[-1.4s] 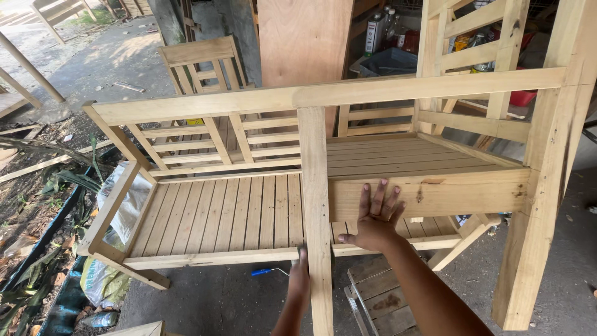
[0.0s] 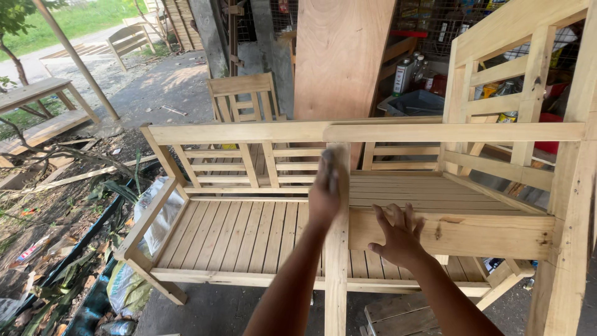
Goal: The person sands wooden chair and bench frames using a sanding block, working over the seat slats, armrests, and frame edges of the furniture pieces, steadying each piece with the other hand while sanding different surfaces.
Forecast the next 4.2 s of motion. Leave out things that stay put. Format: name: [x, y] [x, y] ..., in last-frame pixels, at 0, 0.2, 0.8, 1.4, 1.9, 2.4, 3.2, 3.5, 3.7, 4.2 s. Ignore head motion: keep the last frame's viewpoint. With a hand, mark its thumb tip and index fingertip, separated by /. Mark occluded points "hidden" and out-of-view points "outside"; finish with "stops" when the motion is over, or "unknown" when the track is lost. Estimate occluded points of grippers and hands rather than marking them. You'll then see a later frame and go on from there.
dark sanding block: [333, 161] [322, 198] [326, 162] [325, 145] [329, 182] [332, 166] [335, 223] [330, 179] [330, 208] [326, 255]
left hand: [333, 181]/[337, 182] [328, 204]/[339, 215] [317, 156]/[337, 159] [323, 155]/[341, 168] [336, 197]/[346, 210] [340, 188]/[345, 193] [346, 228]/[348, 205] [342, 195]/[342, 171] [338, 214]/[342, 190] [336, 263]/[337, 241]
right hand: [369, 247]/[375, 206] [369, 248]/[373, 208] [373, 255]/[375, 215] [375, 252]/[379, 214] [375, 254]/[379, 213] [374, 247]/[378, 207] [361, 249]/[367, 210] [360, 251]/[363, 212] [359, 250]/[362, 209] [362, 249]/[357, 208]

